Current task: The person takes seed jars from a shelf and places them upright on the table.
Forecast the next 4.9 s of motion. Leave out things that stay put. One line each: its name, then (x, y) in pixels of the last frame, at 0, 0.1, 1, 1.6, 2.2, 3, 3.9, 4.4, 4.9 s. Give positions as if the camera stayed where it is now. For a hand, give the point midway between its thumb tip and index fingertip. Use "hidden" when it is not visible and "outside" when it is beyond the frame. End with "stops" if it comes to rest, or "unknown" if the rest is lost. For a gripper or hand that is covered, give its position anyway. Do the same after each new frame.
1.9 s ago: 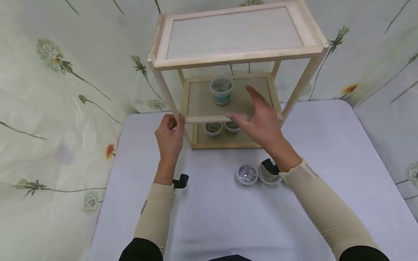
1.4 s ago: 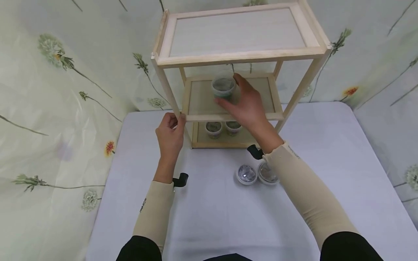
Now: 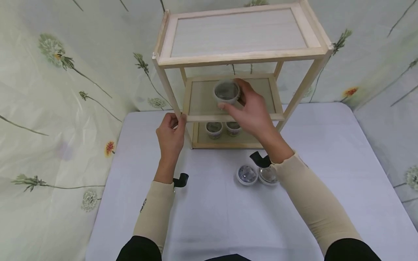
clear plastic seed jar with teal label: (226, 93) (227, 96) (222, 149) (219, 167) (220, 172) (223, 175) stops
right hand: (234, 94) (234, 97) (231, 147) (227, 164) (228, 170) (232, 173) (234, 173) (232, 170) (230, 144)

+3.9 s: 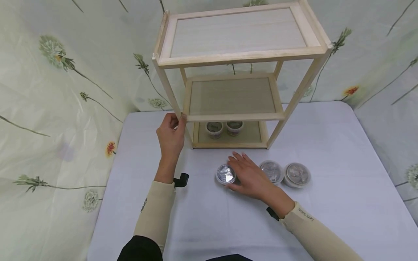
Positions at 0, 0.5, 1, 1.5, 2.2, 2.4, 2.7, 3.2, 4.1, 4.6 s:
small clear plastic seed jar: (234, 127) (234, 127) (234, 127) (234, 127) (233, 127) (233, 127) (233, 127) (230, 127) (217, 140) (206, 158)
right hand: (235, 173) (232, 170) (231, 144) (232, 127) (238, 122) (238, 122) (238, 123) (236, 123) (223, 141) (213, 158)

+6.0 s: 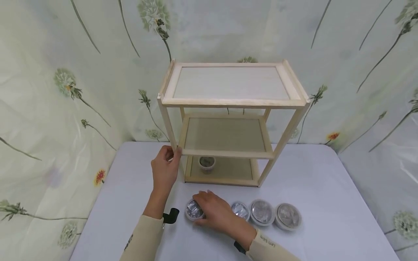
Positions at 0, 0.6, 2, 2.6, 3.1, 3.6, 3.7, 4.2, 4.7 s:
right hand: (203, 206) (203, 207) (213, 164) (213, 163) stops

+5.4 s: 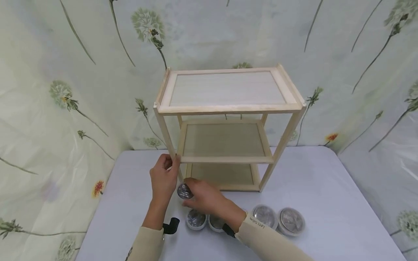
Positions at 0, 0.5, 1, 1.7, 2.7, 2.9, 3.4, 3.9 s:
small clear plastic seed jar: (185, 191) (176, 206) (175, 213) (172, 217) stops
right hand: (193, 191) (184, 205) (183, 212) (180, 214) (182, 215) (182, 215) (190, 212) (212, 213)

